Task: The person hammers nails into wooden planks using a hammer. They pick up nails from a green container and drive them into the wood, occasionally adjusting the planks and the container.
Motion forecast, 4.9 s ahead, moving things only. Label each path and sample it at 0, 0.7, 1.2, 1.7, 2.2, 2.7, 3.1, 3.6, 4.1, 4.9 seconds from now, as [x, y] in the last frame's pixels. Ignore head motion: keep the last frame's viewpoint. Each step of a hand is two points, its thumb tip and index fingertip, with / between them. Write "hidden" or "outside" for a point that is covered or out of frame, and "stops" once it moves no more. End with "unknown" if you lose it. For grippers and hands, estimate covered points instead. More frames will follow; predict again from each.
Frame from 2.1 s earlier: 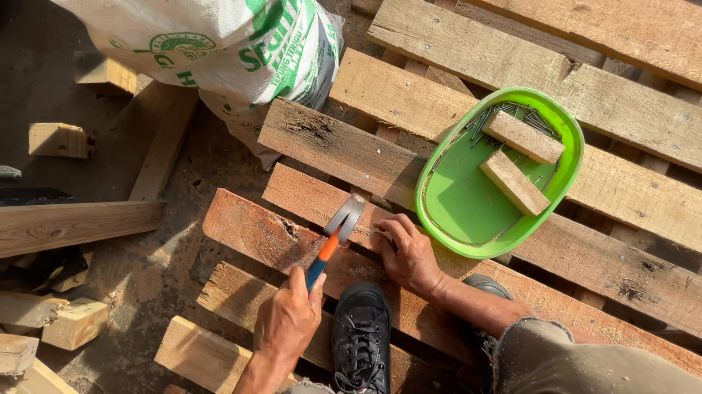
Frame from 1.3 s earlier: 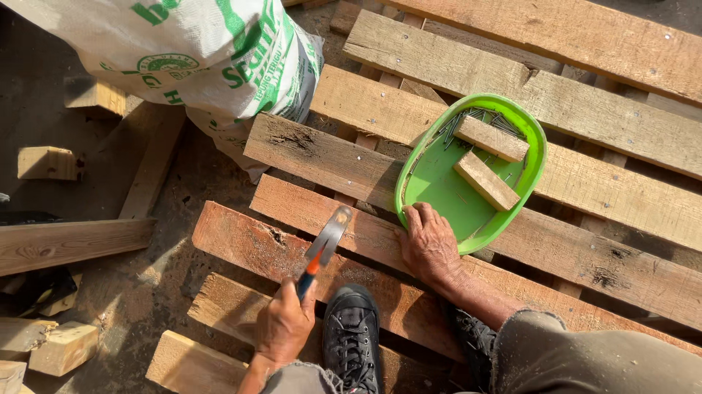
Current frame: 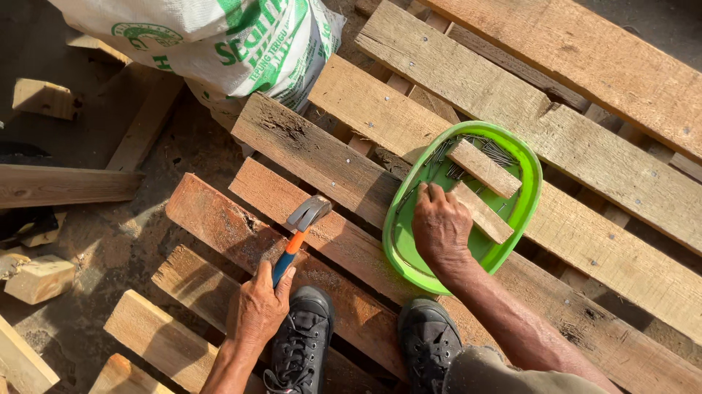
claw hammer with orange and blue handle: [294, 244] [303, 283] [297, 270] [296, 265] [297, 273] [254, 279] [241, 292] [251, 285] [250, 301] [250, 265]
steel nail: hidden hidden hidden hidden hidden [396, 248] [299, 230] hidden hidden [360, 242]
left hand: [293, 274]/[274, 281] [298, 319]/[282, 332] [291, 306]/[282, 315] [290, 306]/[280, 315] [292, 307]/[280, 316] [255, 320]/[257, 319] [244, 334]/[244, 336] [249, 327]/[236, 335] [249, 332]/[231, 327] [238, 321]/[224, 317]
right hand: [428, 199]/[424, 193] [416, 215]/[418, 212] [431, 220]/[433, 224] [434, 221]/[432, 222] [433, 197]/[430, 195] [393, 259]/[386, 258] [297, 228]/[300, 229] [304, 231]/[302, 225] [306, 242]/[305, 234] [352, 247]/[352, 239]

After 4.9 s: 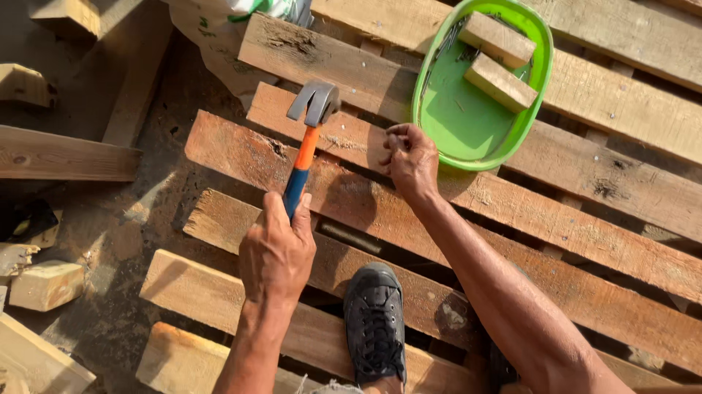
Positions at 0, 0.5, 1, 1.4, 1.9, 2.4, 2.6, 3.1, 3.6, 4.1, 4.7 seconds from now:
claw hammer with orange and blue handle: [306, 151] [294, 150] [291, 189] [286, 200] [299, 224] [305, 217] [289, 197] [303, 180] [263, 199] [274, 204] [261, 205]
steel nail: [397, 138] [398, 120] [350, 160] [326, 171] [326, 174] stops
left hand: [306, 210]/[288, 215] [304, 207]/[288, 216] [301, 227]/[290, 241] [297, 243]/[280, 259] [306, 256]/[284, 271] [308, 256]/[290, 265] [298, 251]/[276, 262] [305, 240]/[278, 255] [275, 245]/[261, 260] [281, 249]/[262, 265] [266, 254]/[242, 266]
right hand: [392, 143]/[389, 138] [389, 132]/[389, 127] [350, 156]/[346, 155] [327, 174]/[326, 174] [328, 179]/[329, 180] [332, 183]/[326, 181] [333, 193]/[334, 173] [340, 203]/[360, 182] [309, 246]/[361, 178] [309, 243]/[355, 185] [313, 251]/[353, 182]

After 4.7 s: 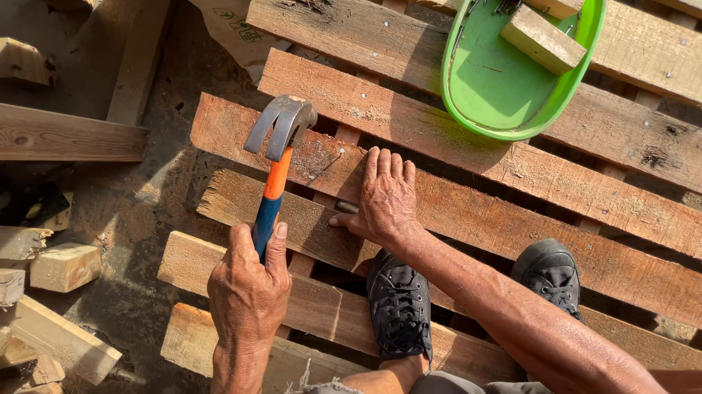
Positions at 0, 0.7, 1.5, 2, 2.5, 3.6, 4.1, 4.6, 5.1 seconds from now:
claw hammer with orange and blue handle: [276, 177] [315, 205] [321, 202] [319, 200] [316, 172] [311, 207] [309, 201] [312, 202] [290, 225]
green oval plastic container: [523, 49] [523, 49] [523, 49] [523, 49] [523, 49] [530, 37] [498, 89] stops
left hand: [284, 232]/[258, 245] [308, 247]/[287, 248] [314, 242]/[290, 220] [315, 233]/[293, 228] [307, 228]/[290, 239] [318, 237]/[300, 245] [319, 236]/[301, 248] [321, 236]/[305, 252] [307, 260]/[299, 275]
right hand: [330, 226]/[374, 151] [335, 216]/[376, 152] [334, 211]/[369, 161] [330, 221]/[375, 150] [329, 224]/[376, 148] [434, 99]/[467, 79] [453, 99]/[460, 91] [443, 107]/[447, 87] [339, 173]/[337, 170]

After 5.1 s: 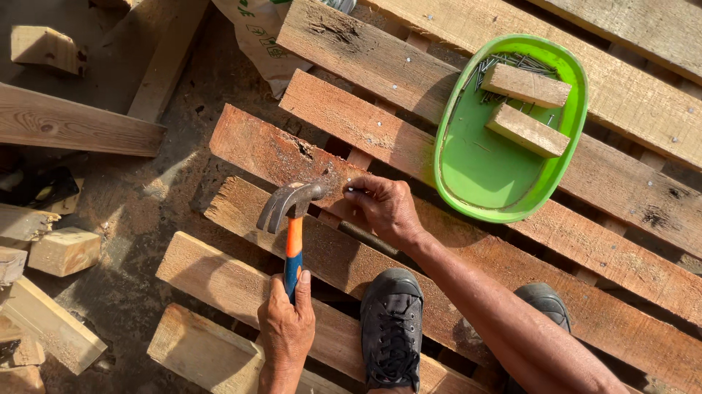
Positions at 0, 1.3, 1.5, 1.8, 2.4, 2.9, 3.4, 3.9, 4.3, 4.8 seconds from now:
claw hammer with orange and blue handle: [294, 239] [291, 287] [299, 234] [308, 233] [290, 257] [319, 244] [329, 232] [324, 295] [317, 286] [299, 279]
green oval plastic container: [510, 128] [510, 128] [510, 128] [510, 128] [510, 128] [510, 128] [510, 128] [507, 140] [437, 232] [424, 244]
small wooden block: [526, 85] [526, 85] [526, 85] [526, 85] [526, 85] [526, 85] [526, 85] [526, 85] [526, 85] [436, 249]
left hand: [307, 275]/[297, 289] [306, 296]/[283, 286] [297, 283]/[277, 294] [304, 285]/[285, 292] [310, 280]/[289, 286] [303, 279]/[296, 289] [334, 278]/[315, 291] [339, 351]/[311, 357] [329, 329]/[316, 346] [310, 322]/[301, 334]
right hand: [348, 194]/[347, 190] [369, 206]/[352, 184] [374, 198]/[363, 168] [375, 194]/[366, 165] [376, 189]/[366, 165] [383, 165]/[360, 160] [540, 203]/[536, 205] [450, 229]/[444, 223] [398, 299]/[407, 288] [435, 229]/[443, 227]

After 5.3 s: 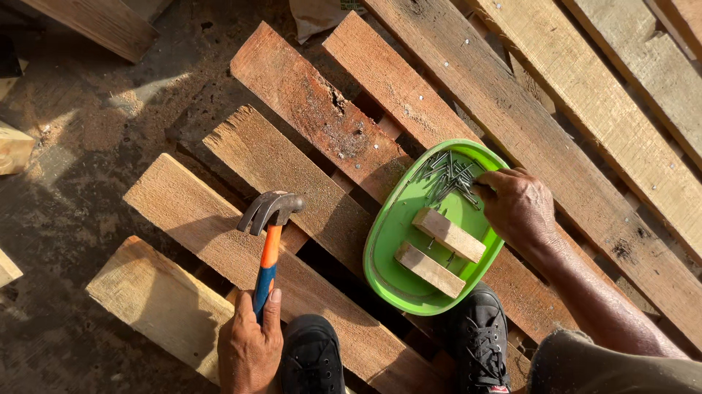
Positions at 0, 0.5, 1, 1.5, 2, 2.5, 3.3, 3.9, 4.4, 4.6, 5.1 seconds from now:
claw hammer with orange and blue handle: [270, 248] [267, 241] [246, 248] [268, 237] [276, 173] [262, 211] [306, 218] [269, 221] [284, 225] stops
steel nail: hidden hidden [298, 246] [343, 201] [354, 197] [340, 193] [335, 199] [330, 205] stops
left hand: [278, 296]/[269, 300] [275, 290]/[268, 300] [253, 296]/[249, 303] [265, 285]/[251, 294] [258, 217]/[235, 215] [255, 255]/[231, 266] [286, 269]/[260, 269] [263, 275]/[246, 284] [273, 274]/[242, 283] [273, 281]/[247, 285] [268, 287]/[241, 282]
right hand: [472, 186]/[474, 184] [443, 252]/[437, 253] [302, 228]/[303, 234] [342, 200]/[337, 198] [351, 192]/[347, 195] [338, 193]/[334, 189] [345, 213]/[341, 205] [338, 215]/[366, 201] [333, 218]/[358, 202] [333, 219]/[357, 204] [330, 222]/[353, 209]

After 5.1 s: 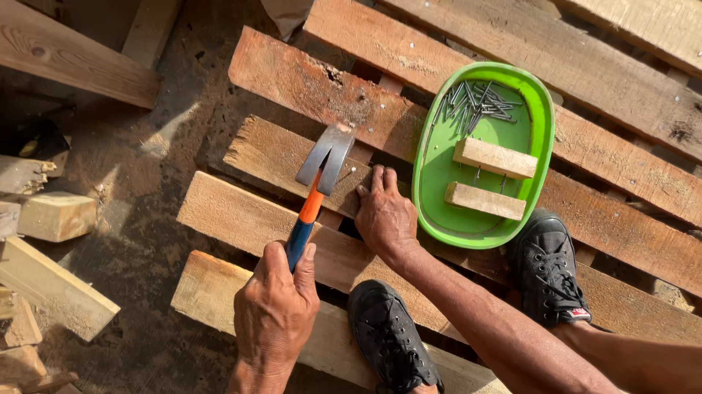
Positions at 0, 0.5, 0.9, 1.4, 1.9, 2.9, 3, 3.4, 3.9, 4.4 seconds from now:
claw hammer with orange and blue handle: [311, 206] [343, 256] [327, 251] [330, 225] [287, 235] [327, 246] [312, 244] [308, 248] [311, 263] [317, 264]
steel nail: hidden hidden hidden hidden [347, 199] [345, 219] [345, 221] hidden hidden hidden
left hand: [314, 265]/[289, 267] [327, 271]/[308, 264] [315, 272]/[306, 259] [313, 266]/[299, 259] [302, 279]/[290, 291] [319, 293]/[298, 303] [311, 293]/[293, 296] [311, 290]/[294, 300] [320, 301]/[298, 296] [311, 303]/[301, 299]
right hand: [357, 200]/[374, 181] [361, 210]/[372, 206] [363, 205]/[370, 185] [416, 151]/[421, 125] [339, 202]/[338, 202] [356, 226]/[347, 203] [375, 225]/[359, 200] [390, 191]/[376, 175] [481, 117]/[486, 115] [503, 112]/[507, 101]

